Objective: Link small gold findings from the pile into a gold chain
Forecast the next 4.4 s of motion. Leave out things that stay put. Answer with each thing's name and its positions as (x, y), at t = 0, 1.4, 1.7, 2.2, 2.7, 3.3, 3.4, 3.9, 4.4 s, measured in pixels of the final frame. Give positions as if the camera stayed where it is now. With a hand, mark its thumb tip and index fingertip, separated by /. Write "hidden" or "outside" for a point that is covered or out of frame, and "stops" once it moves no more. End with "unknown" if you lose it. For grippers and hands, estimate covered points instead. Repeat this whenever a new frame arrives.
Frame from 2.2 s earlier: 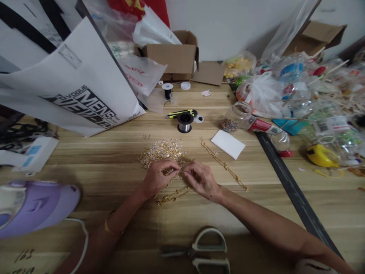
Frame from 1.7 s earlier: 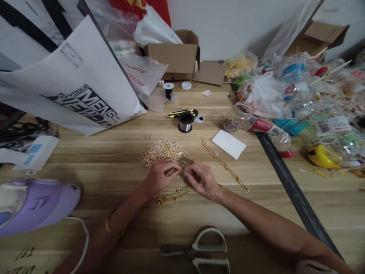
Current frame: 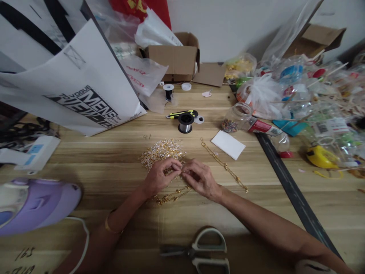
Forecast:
short gold chain segment: (181, 172) (182, 167) (183, 167) (183, 166) (183, 166) (183, 165) (184, 165) (182, 165) (186, 168)
left hand: (180, 170)/(182, 169) (177, 172)/(178, 174) (179, 176)/(178, 180) (182, 176)/(179, 179) (182, 176)/(180, 179) (181, 177)/(178, 181) (181, 176)/(178, 180) (179, 164)/(178, 166) (183, 167)/(180, 172)
right hand: (184, 174)/(182, 173) (189, 165)/(189, 167) (188, 165)/(189, 166) (188, 165)/(189, 167) (187, 165)/(188, 167) (187, 165)/(188, 167) (187, 165)/(187, 167) (188, 167)/(187, 169) (190, 171)/(189, 173)

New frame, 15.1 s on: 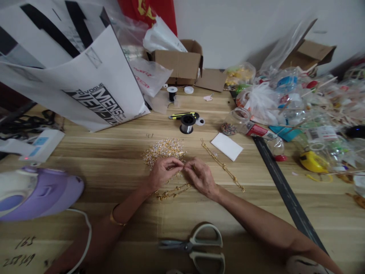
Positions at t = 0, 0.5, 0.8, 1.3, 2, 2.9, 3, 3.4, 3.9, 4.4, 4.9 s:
left hand: (183, 168)/(183, 167) (183, 168)/(183, 167) (183, 169)/(182, 167) (182, 169)/(184, 169) (181, 168)/(183, 163) (181, 166)/(180, 160) (181, 165)/(180, 160) (179, 164)/(178, 160) (182, 165)/(184, 158) (187, 169)/(186, 173) (185, 166)/(184, 171)
right hand: (187, 169)/(185, 171) (185, 170)/(185, 170) (183, 172)/(185, 171) (183, 171)/(185, 171) (185, 172)/(185, 172) (185, 169)/(182, 169) (184, 169)/(182, 169) (186, 167)/(184, 167) (187, 165)/(185, 167) (190, 160)/(188, 160) (192, 159)/(190, 160)

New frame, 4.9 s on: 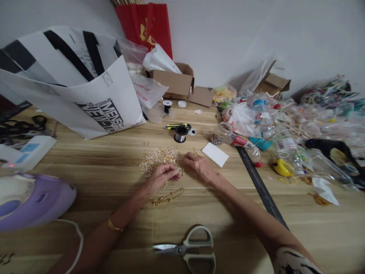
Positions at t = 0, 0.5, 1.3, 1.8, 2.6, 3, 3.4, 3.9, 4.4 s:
left hand: (180, 171)/(179, 176) (177, 168)/(176, 173) (175, 165)/(174, 169) (176, 165)/(174, 169) (176, 165)/(175, 168) (176, 164)/(175, 168) (180, 167)/(177, 172) (183, 172)/(182, 176) (182, 170)/(180, 175)

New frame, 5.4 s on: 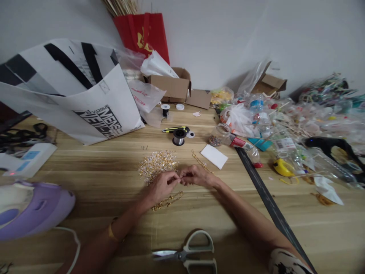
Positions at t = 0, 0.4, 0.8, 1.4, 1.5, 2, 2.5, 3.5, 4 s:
short gold chain segment: (181, 180) (183, 179) (183, 180) (178, 181) (178, 182) (182, 184) (180, 188) (178, 180) (178, 179)
left hand: (180, 180)/(180, 184) (177, 182)/(178, 185) (177, 182)/(179, 185) (178, 181)/(174, 186) (178, 181)/(174, 186) (180, 180)/(173, 185) (178, 183)/(177, 189) (175, 178)/(174, 182) (172, 184)/(170, 189)
right hand: (183, 181)/(182, 184) (189, 178)/(190, 182) (188, 178)/(184, 176) (178, 180)/(178, 181) (178, 180)/(178, 181) (179, 181)/(180, 183) (183, 188)/(182, 191) (183, 182)/(181, 184) (185, 185)/(184, 184)

